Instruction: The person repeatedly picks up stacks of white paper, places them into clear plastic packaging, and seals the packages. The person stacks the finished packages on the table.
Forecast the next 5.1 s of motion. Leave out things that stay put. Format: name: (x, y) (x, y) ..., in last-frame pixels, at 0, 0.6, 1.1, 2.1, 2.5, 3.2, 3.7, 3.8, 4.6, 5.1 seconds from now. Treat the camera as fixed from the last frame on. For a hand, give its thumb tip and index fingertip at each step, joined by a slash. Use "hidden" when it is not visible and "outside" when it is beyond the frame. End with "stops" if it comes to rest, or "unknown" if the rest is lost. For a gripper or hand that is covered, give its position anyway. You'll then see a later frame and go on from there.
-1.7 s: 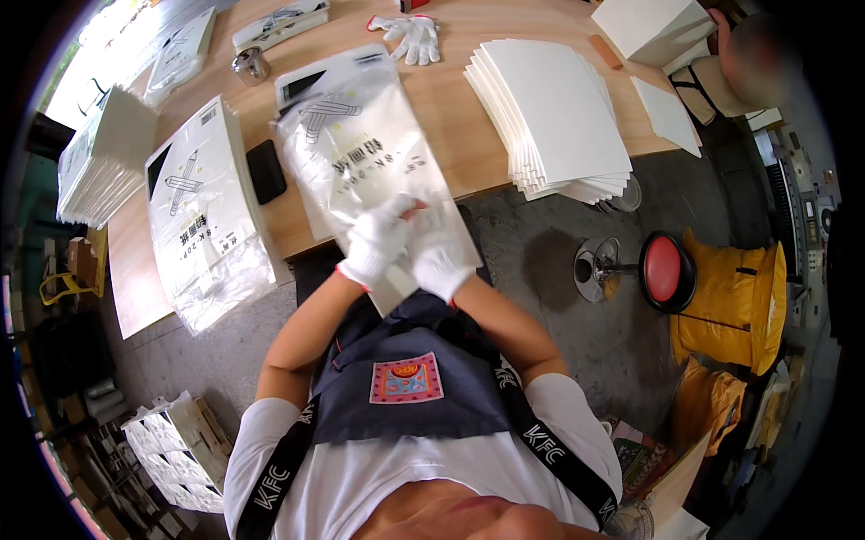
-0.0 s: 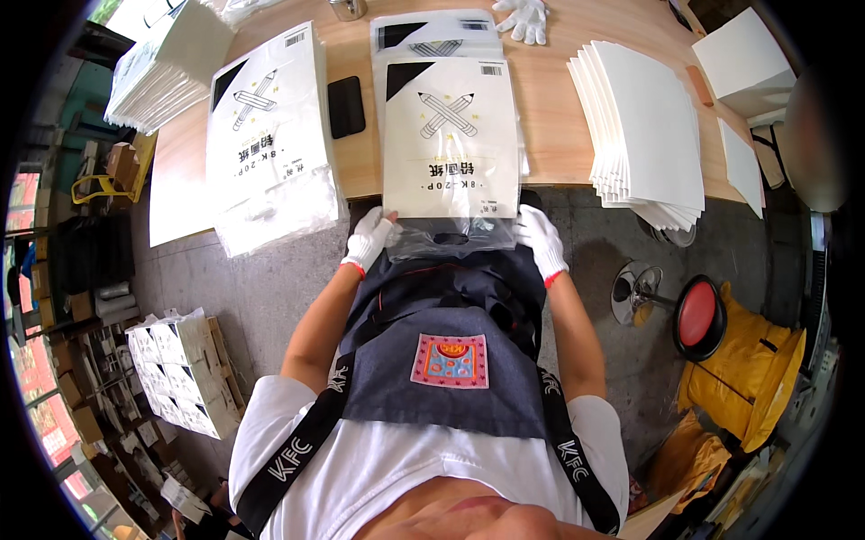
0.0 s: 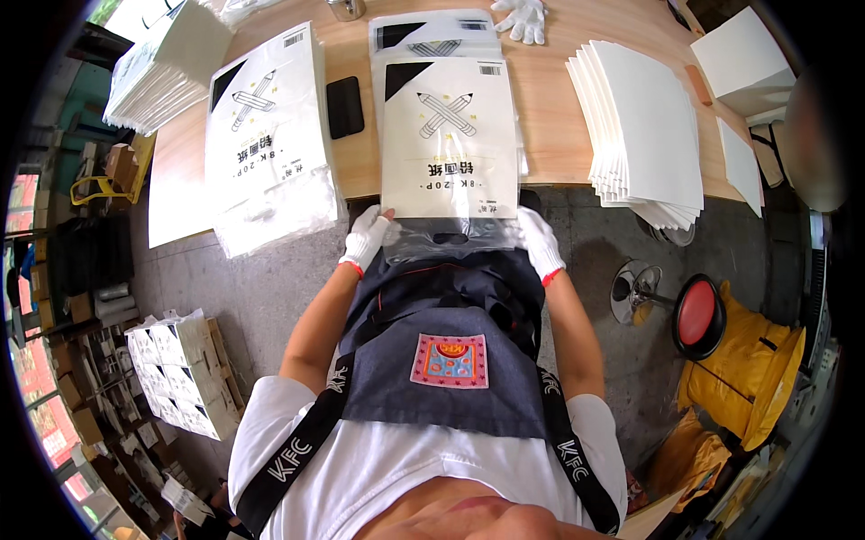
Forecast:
clear printed plastic bag: (449, 151) (436, 149) (454, 191) (452, 159) (250, 126) (257, 134) stops
stack of white paper: (449, 140) (437, 136) (455, 178) (452, 145) (249, 109) (255, 118) stops
clear printed plastic bag: (438, 47) (438, 47) (438, 47) (438, 47) (438, 47) (438, 47) (452, 84) (454, 84) (458, 98) (455, 97)
left hand: (392, 213)/(394, 215) (464, 232)/(473, 227) (481, 273)/(472, 284) (395, 205)/(392, 202) (195, 199)/(195, 189) (247, 246)/(255, 235) (451, 159)/(445, 151) (449, 155)/(445, 154) (448, 90)/(462, 77) (442, 121)/(442, 87)
right hand: (520, 210)/(512, 210) (489, 207)/(487, 214) (521, 206)/(496, 205) (515, 218)/(506, 215) (329, 139)/(339, 155) (385, 250)/(396, 243) (462, 253)/(467, 252) (462, 254)/(466, 254) (476, 165)/(469, 167) (479, 171)/(477, 163)

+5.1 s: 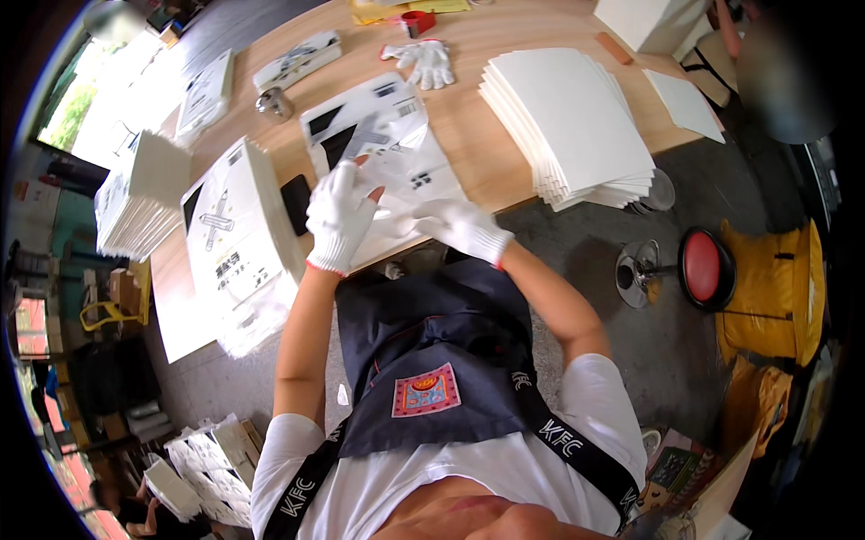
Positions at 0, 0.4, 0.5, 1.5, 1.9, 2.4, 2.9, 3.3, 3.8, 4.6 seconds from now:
clear printed plastic bag: (378, 169) (388, 178) (388, 178) (388, 178) (379, 184) (355, 171) (409, 172) (377, 187) (383, 212) (407, 238)
stack of white paper: (574, 116) (581, 118) (582, 116) (528, 209) (439, 231) (428, 235) (441, 213) (405, 232) (408, 247) (402, 234)
left hand: (374, 194)/(363, 165) (485, 223)/(484, 199) (514, 213)/(512, 194) (410, 268)/(387, 228) (386, 223)/(394, 195) (403, 245)/(417, 233) (459, 248)/(467, 244) (416, 252)/(425, 246) (388, 305)/(377, 288) (394, 332)/(390, 329)
right hand: (423, 226)/(421, 219) (576, 189)/(583, 174) (583, 177)/(588, 168) (541, 264)/(541, 251) (487, 280)/(497, 269) (443, 237)/(440, 230) (438, 228)/(432, 208) (440, 268)/(442, 240) (464, 240)/(472, 227) (465, 313)/(481, 312)

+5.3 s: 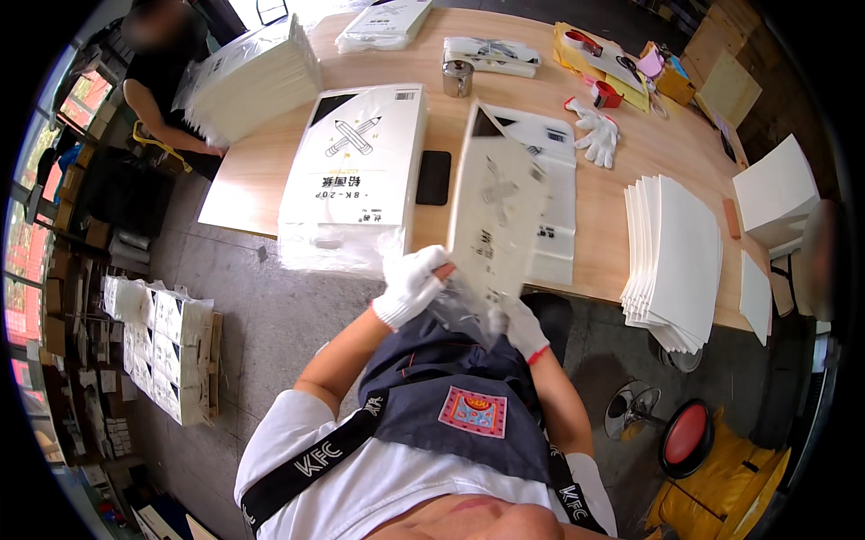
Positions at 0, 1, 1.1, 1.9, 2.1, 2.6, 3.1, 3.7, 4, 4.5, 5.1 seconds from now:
clear printed plastic bag: (497, 223) (363, 169) stops
stack of white paper: (497, 205) (366, 154) stops
clear printed plastic bag: (543, 189) (543, 189) (533, 188) (538, 202) (527, 201) (533, 201) (514, 200) (514, 200) (514, 200) (520, 233) (514, 234)
stack of white paper: (689, 254) (689, 254) (689, 254) (689, 254) (689, 254) (689, 254) (688, 270) (612, 298) (592, 304) (539, 292) (512, 268)
left hand: (449, 267)/(445, 263) (488, 274)/(487, 268) (512, 254)/(508, 244) (526, 163)/(533, 151) (545, 209)/(555, 207) (517, 225)/(526, 195) (608, 295)/(608, 289) (580, 345)/(593, 296) (520, 255)/(524, 217) (511, 341)/(518, 343) (508, 316)/(513, 317)
right hand: (503, 296)/(493, 299) (491, 321)/(484, 317) (504, 326)/(496, 322) (534, 263)/(528, 280) (525, 245)/(525, 244) (574, 292)/(580, 286) (650, 309)/(657, 304) (608, 318)/(608, 305) (583, 358)/(594, 343) (555, 294)/(548, 290) (550, 315)/(562, 290)

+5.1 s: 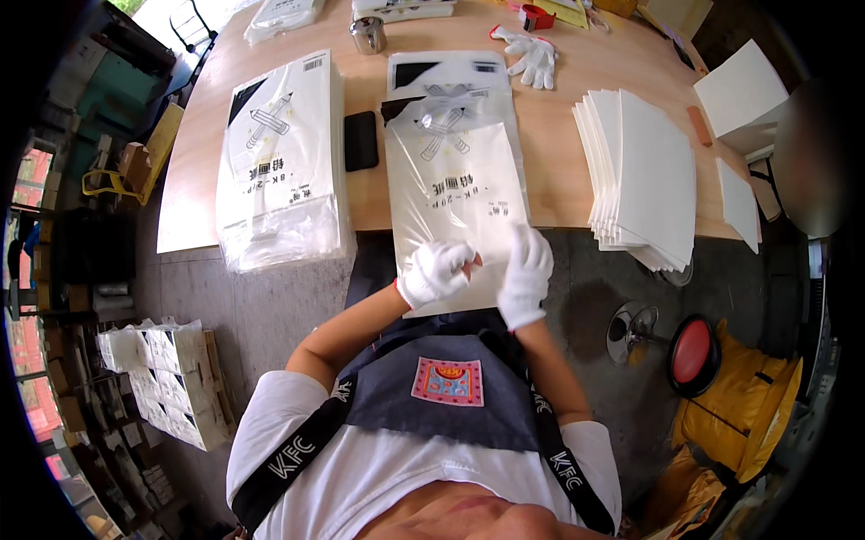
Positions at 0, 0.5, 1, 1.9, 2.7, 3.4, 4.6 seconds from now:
clear printed plastic bag: (456, 178) (446, 236) (469, 195) (271, 161) stops
stack of white paper: (457, 216) (446, 242) (471, 181) (270, 143) stops
clear printed plastic bag: (450, 84) (450, 84) (450, 84) (450, 84) (458, 129) (464, 135) (491, 146)
left hand: (464, 267)/(469, 267) (381, 340)/(377, 340) (385, 303)/(384, 299) (201, 227)/(207, 224) (462, 202)/(458, 192) (447, 164)/(449, 162) (501, 196)/(504, 161)
right hand: (511, 256)/(518, 228) (498, 344)/(511, 345) (518, 307)/(528, 314) (323, 177)/(335, 191) (459, 284)/(455, 287) (451, 160)/(455, 157) (597, 219)/(610, 215)

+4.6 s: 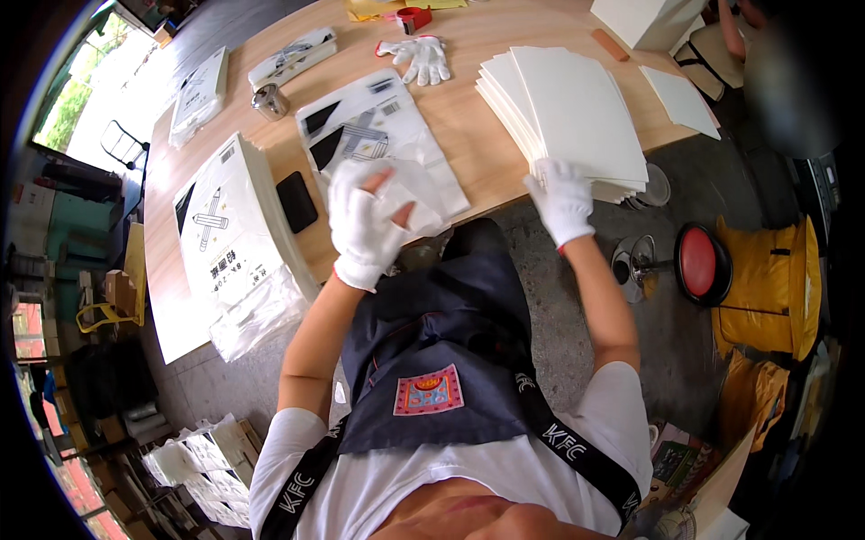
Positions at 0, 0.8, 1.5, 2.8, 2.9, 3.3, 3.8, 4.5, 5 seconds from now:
clear printed plastic bag: (378, 165) (383, 174) (375, 182) (387, 194) (384, 190) (394, 258) (382, 221) (341, 228) (222, 251)
stack of white paper: (578, 115) (519, 204) (433, 239) (411, 246) (406, 244) (394, 267) (374, 210) (332, 213) (215, 236)
left hand: (411, 203)/(393, 173) (463, 225)/(460, 212) (365, 192)/(369, 165) (396, 274)/(394, 265) (355, 270)/(348, 262) (367, 350)/(365, 354) (365, 325)/(364, 318) (316, 302)/(312, 308) (214, 334)/(221, 332)
right hand: (532, 180)/(544, 169) (574, 217)/(571, 204) (497, 276)/(503, 269) (463, 233)/(473, 214) (460, 232)/(470, 217) (494, 317)/(504, 315) (466, 296)/(479, 296) (412, 276)/(406, 285) (276, 257)/(281, 267)

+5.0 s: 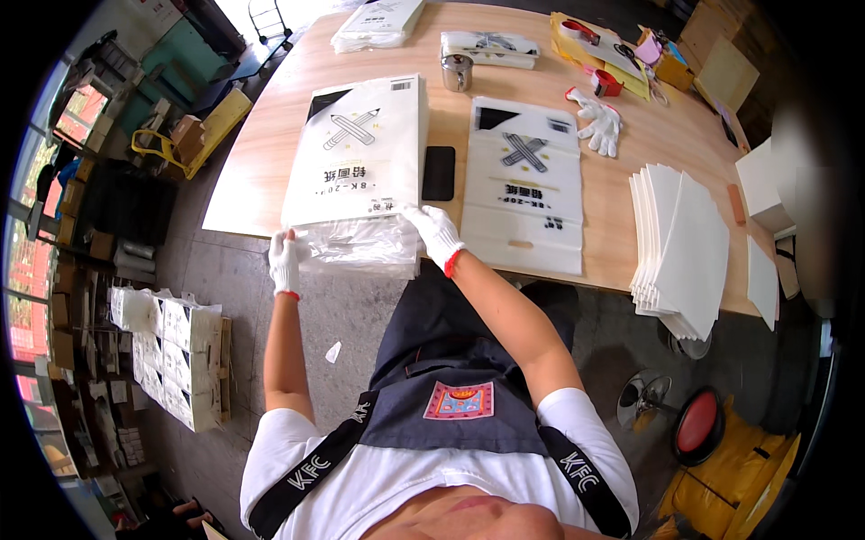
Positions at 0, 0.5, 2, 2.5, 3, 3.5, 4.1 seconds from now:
clear printed plastic bag: (524, 182) (524, 182) (531, 189) (532, 207) (532, 207) (532, 207) (522, 215)
stack of white paper: (695, 250) (695, 250) (695, 250) (697, 259) (634, 289) (628, 290) (557, 294)
left hand: (283, 235)/(289, 237) (500, 261)/(496, 256) (543, 221)/(556, 202) (597, 302)/(611, 287) (594, 292)/(592, 290) (583, 357)/(608, 320) (547, 276)/(562, 261)
right hand: (401, 209)/(397, 220) (506, 309)/(499, 312) (510, 236)/(514, 222) (653, 279)/(663, 279) (619, 338)/(630, 322) (613, 328)/(612, 320) (570, 339)/(579, 336)

